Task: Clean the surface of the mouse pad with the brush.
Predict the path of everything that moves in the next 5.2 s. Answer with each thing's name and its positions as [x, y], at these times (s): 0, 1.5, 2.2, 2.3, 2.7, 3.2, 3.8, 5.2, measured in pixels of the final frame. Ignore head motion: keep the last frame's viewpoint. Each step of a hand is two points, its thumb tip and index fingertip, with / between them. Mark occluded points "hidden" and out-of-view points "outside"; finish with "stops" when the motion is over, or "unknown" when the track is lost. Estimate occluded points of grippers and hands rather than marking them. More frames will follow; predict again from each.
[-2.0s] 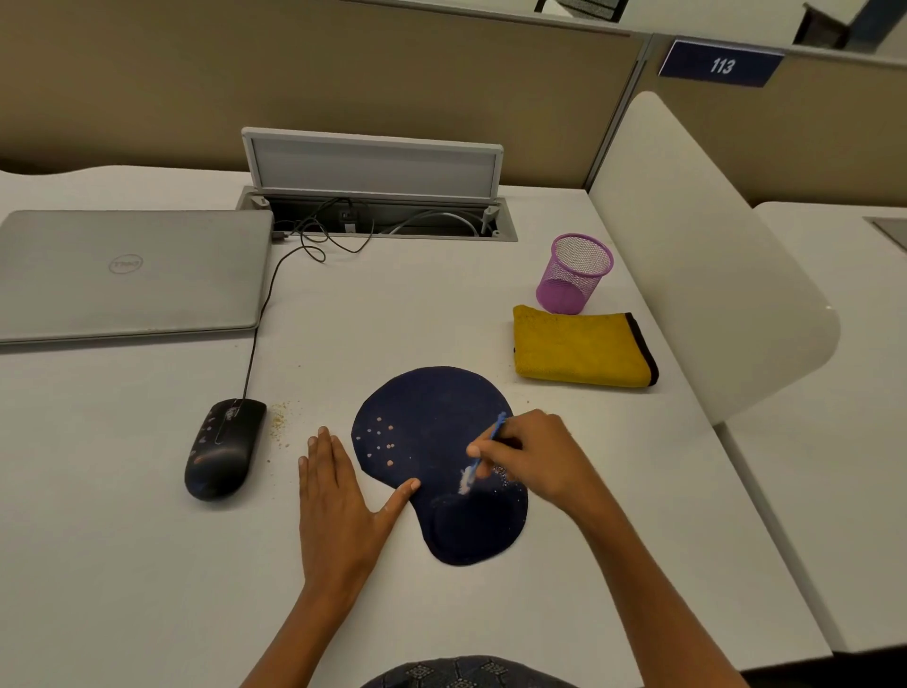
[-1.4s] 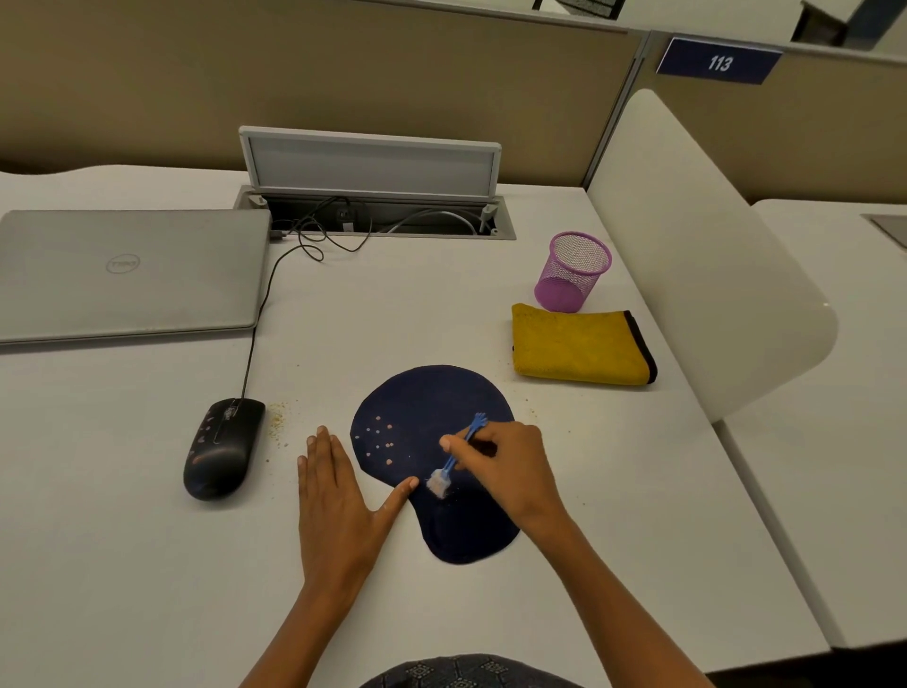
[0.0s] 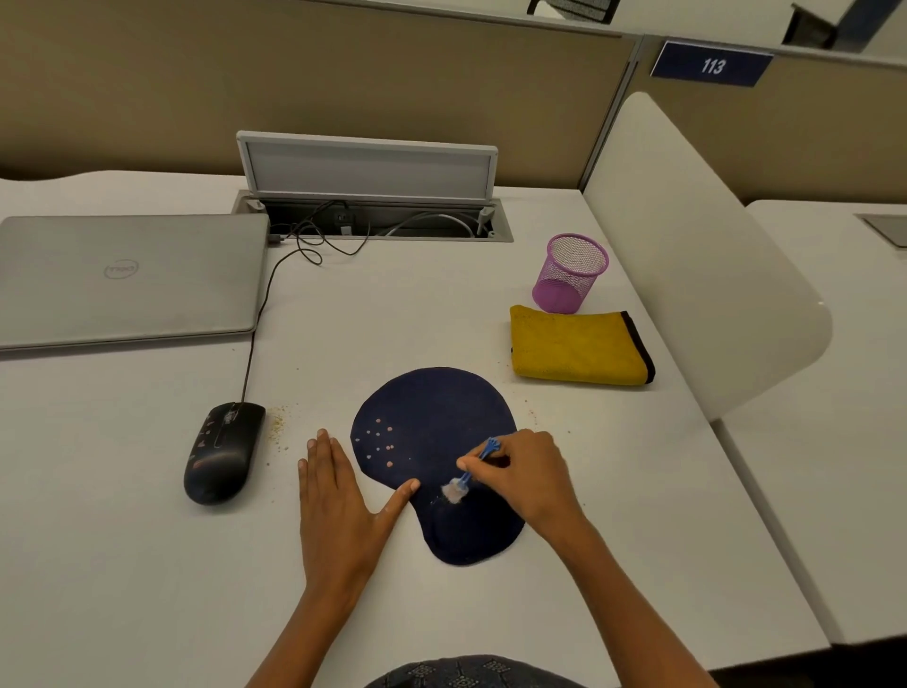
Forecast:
small blue brush with white bristles: [473, 468] [448, 478] [494, 454] [516, 441] [484, 457] [470, 467] [507, 442] [485, 457]
right hand: [466, 449]/[475, 453] [432, 458]/[443, 467] [485, 431]/[495, 441] [503, 420]/[516, 428] [475, 437]/[482, 444] [467, 442]/[475, 451] [493, 423]/[501, 434] [483, 433]/[491, 440]

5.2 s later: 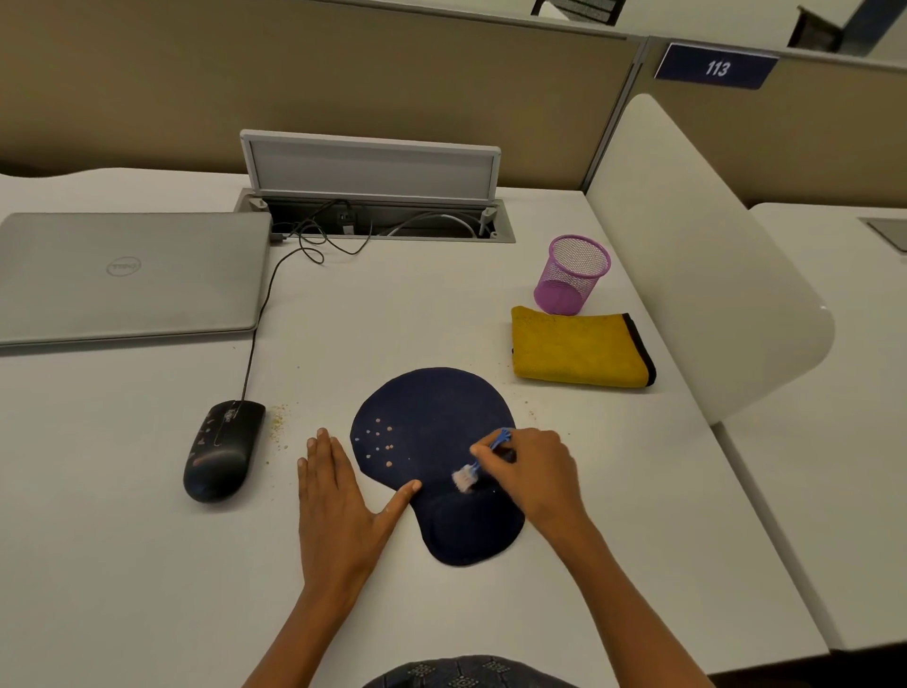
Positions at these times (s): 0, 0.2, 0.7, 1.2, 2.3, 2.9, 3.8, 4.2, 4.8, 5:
small blue brush with white bristles: [485, 458] [535, 434] [525, 438] [512, 430] [527, 410] [508, 439] [531, 452] [515, 461] [544, 459] [520, 460]
left hand: [414, 483]/[326, 431] [416, 484]/[326, 431] [414, 484]/[324, 429] [416, 484]/[339, 427] [491, 539]/[455, 459] [491, 536]/[455, 457] [494, 536]/[457, 462] [490, 536]/[454, 457] stops
right hand: [483, 434]/[491, 441] [524, 414]/[539, 420] [519, 418]/[527, 423] [512, 408]/[523, 416] [521, 398]/[529, 403] [502, 421]/[507, 431] [531, 436]/[535, 444] [516, 444]/[514, 452] [533, 445]/[539, 451] [516, 451]/[510, 457]

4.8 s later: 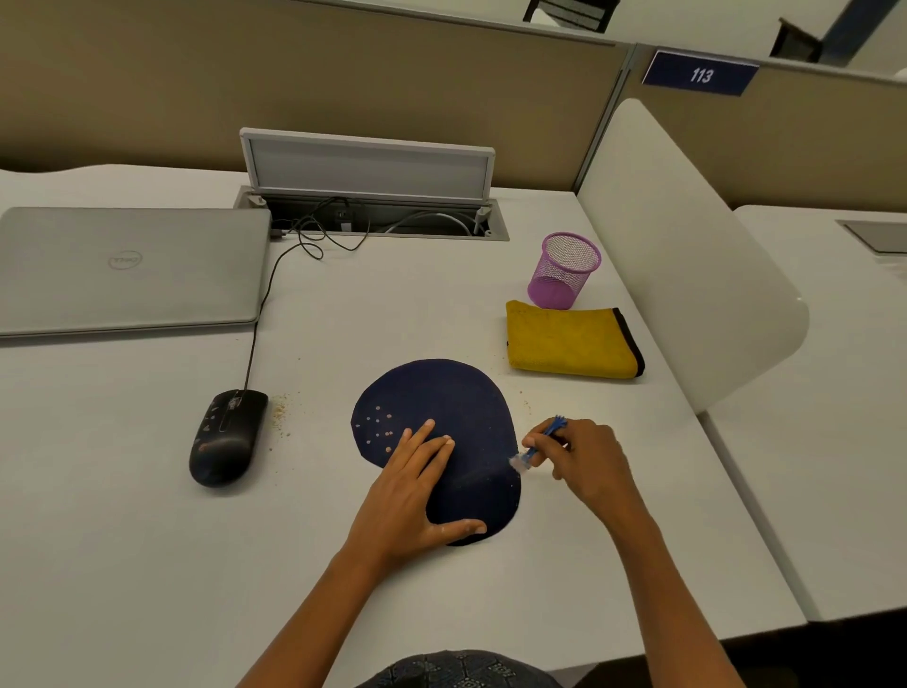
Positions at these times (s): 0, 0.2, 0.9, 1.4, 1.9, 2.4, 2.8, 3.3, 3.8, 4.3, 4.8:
small blue brush with white bristles: [539, 444] [516, 444] [540, 461] [547, 459] [552, 437] [534, 449] [521, 448] [530, 428] [545, 416] [548, 413] [542, 403]
left hand: [485, 518]/[452, 439] [485, 518]/[452, 440] [486, 516]/[451, 438] [485, 515]/[451, 438] [487, 516]/[452, 437] [485, 514]/[451, 437] [486, 516]/[451, 438] [486, 517]/[452, 438] [486, 514]/[451, 439] [487, 517]/[454, 453] [485, 519]/[452, 474]
right hand: [528, 430]/[534, 437] [512, 435]/[506, 442] [534, 448]/[535, 455] [537, 445]/[535, 458] [545, 428]/[548, 433] [533, 430]/[532, 440] [523, 431]/[513, 439] [527, 419]/[527, 427] [538, 408]/[544, 415] [542, 411]/[555, 412] [523, 404]/[524, 395]

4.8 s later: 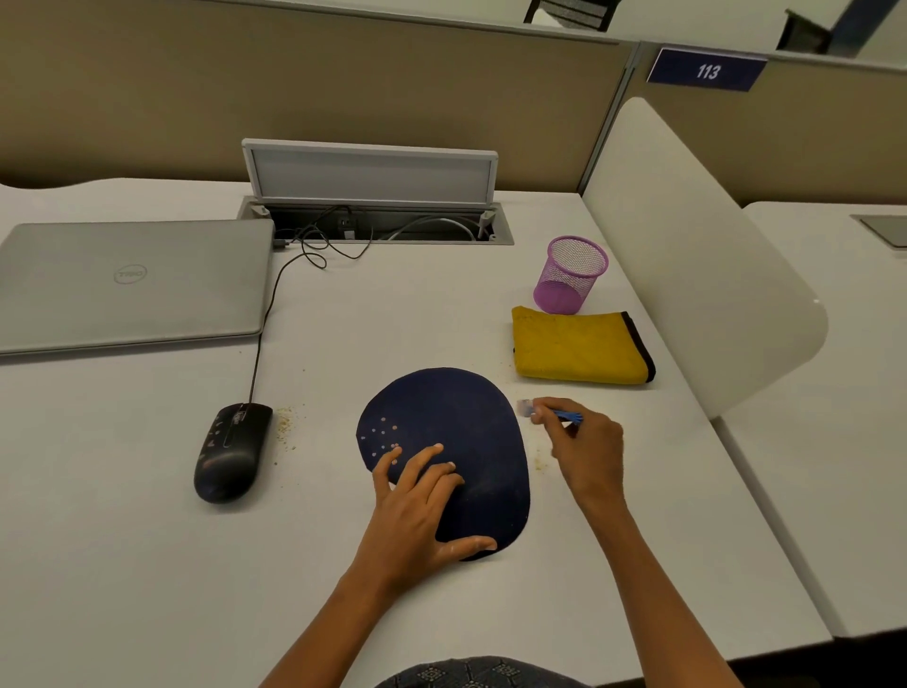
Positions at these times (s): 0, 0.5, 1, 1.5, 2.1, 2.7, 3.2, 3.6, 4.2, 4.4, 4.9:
small blue brush with white bristles: [550, 413] [514, 422] [501, 415] [488, 432] [520, 391] [474, 403] [448, 407] [457, 372] [492, 369] [523, 388] [518, 400]
left hand: [493, 534]/[460, 487] [493, 537]/[466, 478] [493, 532]/[464, 478] [491, 534]/[463, 482] [492, 532]/[462, 475] [491, 532]/[463, 478] [492, 533]/[464, 478] [493, 533]/[464, 476] [491, 535]/[465, 476] [491, 535]/[464, 475] [492, 536]/[464, 461]
right hand: [531, 415]/[531, 405] [506, 418]/[501, 412] [489, 415]/[482, 415] [480, 424]/[473, 427] [516, 386]/[511, 385] [472, 397]/[459, 397] [452, 396]/[440, 399] [451, 366]/[440, 366] [494, 363]/[489, 367] [525, 387]/[526, 396] [513, 393]/[515, 404]

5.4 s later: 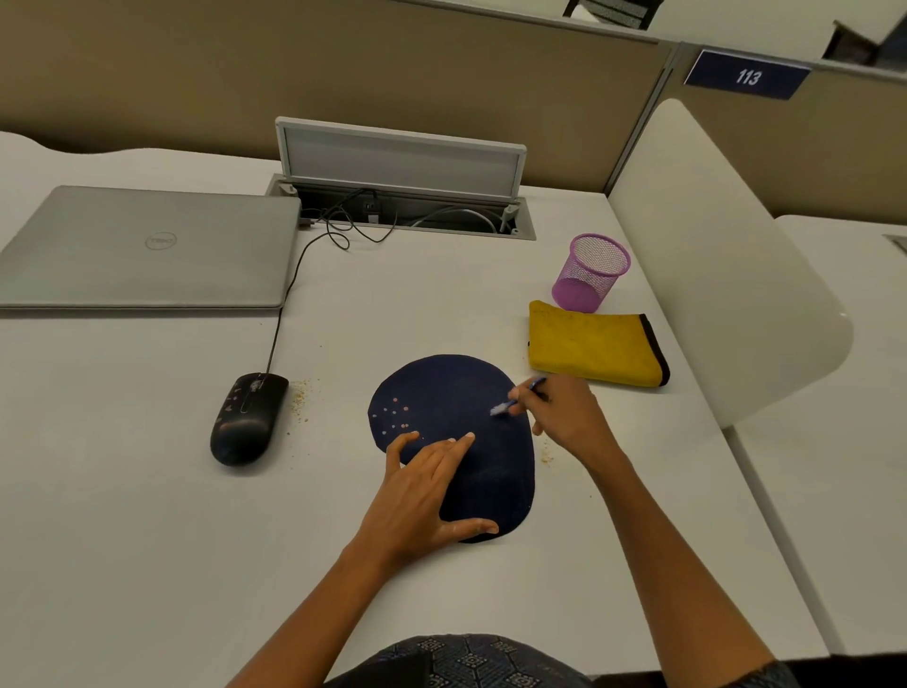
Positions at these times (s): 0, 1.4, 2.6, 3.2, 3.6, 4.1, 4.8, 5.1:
small blue brush with white bristles: [519, 397] [541, 433] [497, 449] [530, 409] [512, 408] [551, 381] [580, 360] [569, 359]
left hand: [497, 520]/[469, 435] [497, 521]/[463, 429] [499, 521]/[459, 413] [500, 521]/[468, 419] [500, 520]/[470, 423] [496, 517]/[473, 443] [434, 441]/[372, 389] [438, 446]/[365, 389]
right hand: [518, 386]/[515, 400] [527, 432]/[518, 434] [508, 436]/[501, 437] [523, 408]/[518, 409] [524, 397]/[516, 399] [547, 373]/[546, 381] [578, 347]/[574, 360] [564, 348]/[563, 348]

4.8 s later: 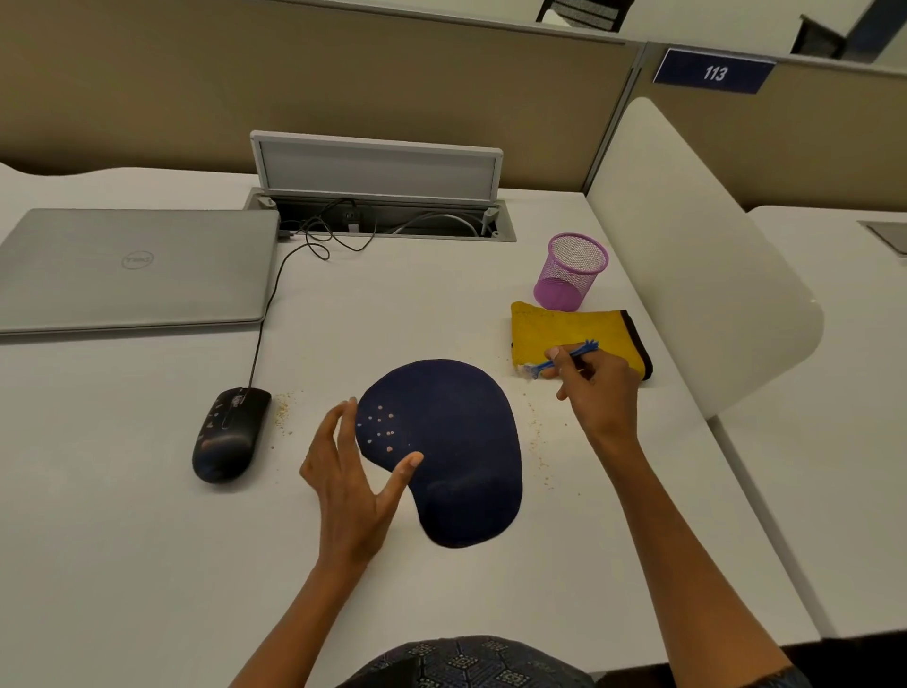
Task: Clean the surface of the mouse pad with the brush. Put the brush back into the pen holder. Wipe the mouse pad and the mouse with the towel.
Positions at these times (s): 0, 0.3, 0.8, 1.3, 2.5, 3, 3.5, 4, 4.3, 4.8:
small blue brush with white bristles: [560, 359] [549, 358] [554, 306] [587, 254] [559, 270] stops
yellow and grey towel: [578, 336] [578, 336] [578, 336] [578, 336] [585, 326] [563, 263] [453, 348] [437, 348] [453, 326] [467, 377]
left hand: [416, 448]/[354, 399] [422, 452]/[347, 399] [427, 452]/[377, 391] [400, 431]/[342, 389] [404, 433]/[350, 387] [392, 427]/[342, 386] [359, 427]/[313, 391] stops
right hand: [557, 346]/[555, 359] [544, 348]/[543, 348] [560, 292]/[559, 289] [590, 245]/[597, 250] [557, 319]/[551, 304] [603, 239]/[594, 231] [491, 319]/[491, 314] [430, 321]/[474, 305] [470, 309]/[483, 287] [506, 363]/[480, 359]

